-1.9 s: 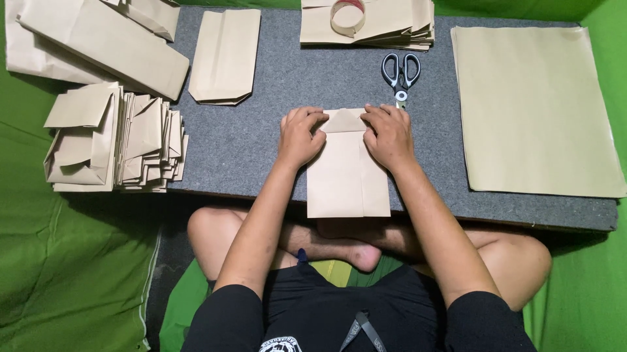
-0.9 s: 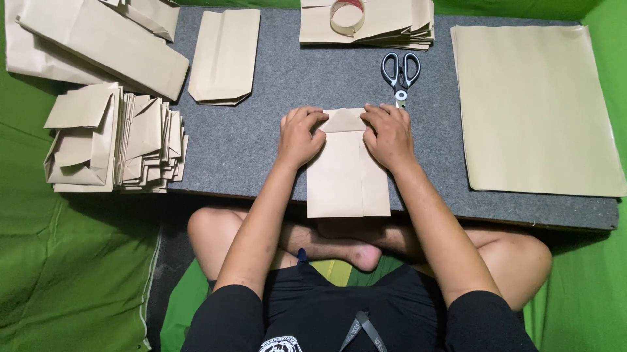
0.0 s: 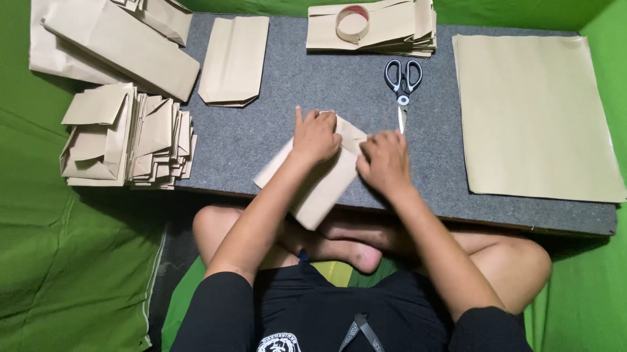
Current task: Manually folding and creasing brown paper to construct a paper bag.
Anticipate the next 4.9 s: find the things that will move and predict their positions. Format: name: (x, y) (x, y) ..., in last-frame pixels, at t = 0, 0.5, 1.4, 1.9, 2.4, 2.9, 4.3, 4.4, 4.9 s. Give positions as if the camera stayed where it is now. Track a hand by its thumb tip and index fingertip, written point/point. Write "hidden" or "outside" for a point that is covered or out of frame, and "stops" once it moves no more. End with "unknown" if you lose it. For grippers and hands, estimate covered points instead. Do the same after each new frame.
brown paper bag with folded base: (315, 170) (306, 141) (307, 142) (310, 133) (309, 133) (309, 134) (313, 130) (317, 119) (325, 121)
left hand: (332, 136)/(332, 124) (349, 150)/(353, 129) (351, 149)/(348, 124) (348, 160)/(347, 141) (347, 163)/(351, 135) (340, 161)/(345, 147) (323, 178)/(324, 166) (317, 164)/(314, 153) (305, 147)/(304, 149)
right hand: (361, 153)/(363, 147) (356, 191)/(361, 170) (363, 149)/(363, 129) (354, 150)/(355, 134) (352, 150)/(356, 134) (352, 150)/(352, 136) (352, 151)/(354, 139) (353, 149)/(356, 140) (356, 147)/(354, 141)

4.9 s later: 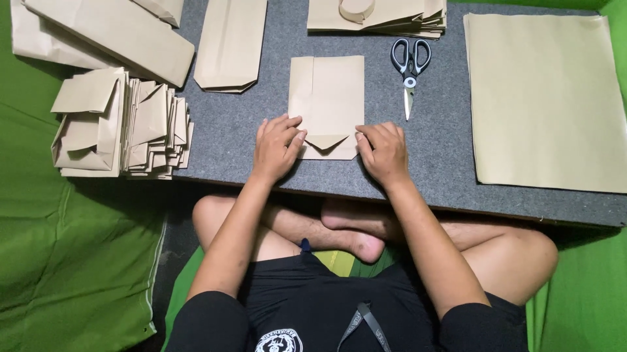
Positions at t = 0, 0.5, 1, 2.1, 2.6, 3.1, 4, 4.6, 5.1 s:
left hand: (305, 135)/(304, 138) (312, 150)/(306, 137) (313, 149)/(310, 140) (308, 159)/(308, 157) (307, 158)/(309, 159) (314, 159)/(326, 151) (332, 176)/(343, 149) stops
right hand: (358, 135)/(356, 129) (340, 146)/(347, 135) (340, 147)/(343, 142) (347, 160)/(342, 154) (349, 158)/(343, 155) (351, 157)/(348, 155) (376, 144)/(363, 144) (367, 145)/(358, 151) (372, 146)/(363, 139)

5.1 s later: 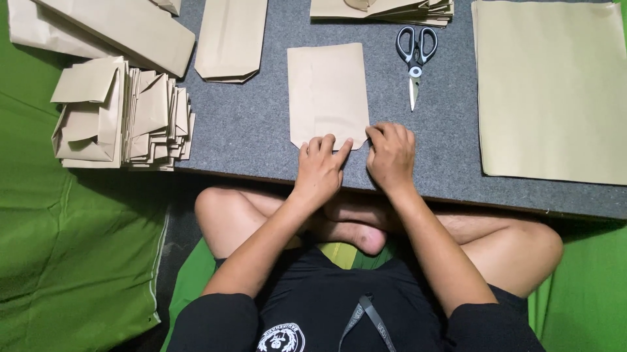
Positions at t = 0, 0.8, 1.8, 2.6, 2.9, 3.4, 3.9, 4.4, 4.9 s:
black and grey scissors: (415, 66) (415, 66) (415, 66) (402, 107) (403, 108) (401, 111) (419, 101) (404, 113) (423, 111)
left hand: (336, 166)/(348, 144) (327, 140)/(329, 134) (339, 149)/(341, 128) stops
right hand: (377, 138)/(367, 131) (359, 141)/(357, 133) (403, 119)/(406, 99) (405, 124)/(409, 112) (406, 125)/(412, 107) (405, 126)/(414, 104) (412, 111)/(423, 98) (398, 115)/(406, 104) (423, 115)/(427, 92)

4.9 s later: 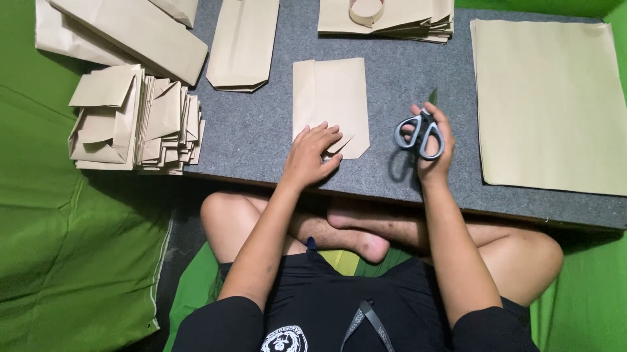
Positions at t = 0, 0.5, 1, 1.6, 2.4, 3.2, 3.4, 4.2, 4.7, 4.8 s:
black and grey scissors: (425, 121) (448, 131) (432, 141) (385, 167) (355, 176) (356, 176) (356, 176) (380, 162) (435, 143) (435, 143)
right hand: (425, 125)/(429, 103) (452, 136)/(460, 109) (445, 159)/(450, 121) (374, 172)/(389, 133) (352, 177)/(361, 151) (354, 176)/(361, 151) (355, 176)/(361, 150) (380, 164)/(389, 138) (369, 150)/(366, 132) (360, 151)/(355, 136)

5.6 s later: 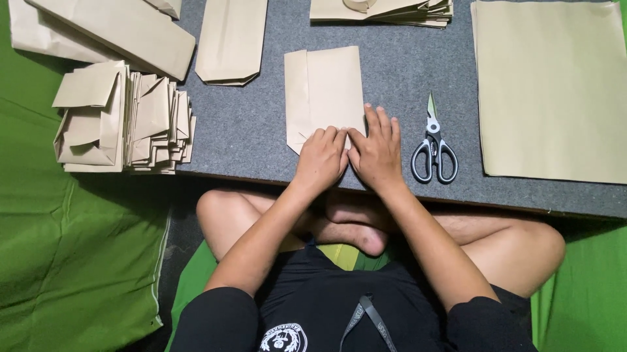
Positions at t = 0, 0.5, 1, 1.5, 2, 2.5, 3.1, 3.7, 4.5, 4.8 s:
left hand: (347, 152)/(344, 130) (337, 153)/(328, 133) (327, 157)/(318, 127) (334, 160)/(324, 140) (333, 159)/(325, 139) (333, 159)/(324, 139) (333, 158)/(324, 141) (321, 141)/(322, 127) (317, 148)/(316, 141) (320, 158)/(319, 145)
right hand: (353, 144)/(351, 132) (355, 144)/(352, 133) (355, 145)/(352, 134) (355, 145)/(353, 134) (356, 145)/(356, 133) (356, 146)/(356, 134) (357, 145)/(361, 131) (344, 138)/(348, 128) (347, 145)/(351, 146) (343, 149)/(342, 144)

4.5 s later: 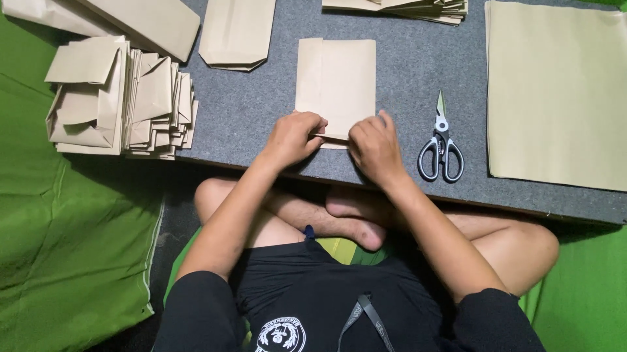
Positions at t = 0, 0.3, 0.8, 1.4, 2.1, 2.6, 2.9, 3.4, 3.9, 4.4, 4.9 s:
left hand: (320, 141)/(319, 133) (322, 151)/(322, 137) (318, 149)/(320, 135) (318, 147)/(323, 136) (318, 149)/(318, 143) (320, 146)/(332, 145) (322, 147)/(332, 147) (326, 148)/(343, 143) (333, 166)/(341, 144) (335, 166)/(336, 143) (321, 169)/(324, 146)
right hand: (349, 139)/(354, 139) (346, 143)/(345, 138) (345, 139)/(345, 139) (342, 140)/(345, 141) (343, 145)/(343, 142) (364, 152)/(365, 148) (365, 152)/(361, 146) (365, 152)/(365, 135) (349, 160)/(348, 146) (349, 161)/(348, 147) (331, 167)/(326, 144)

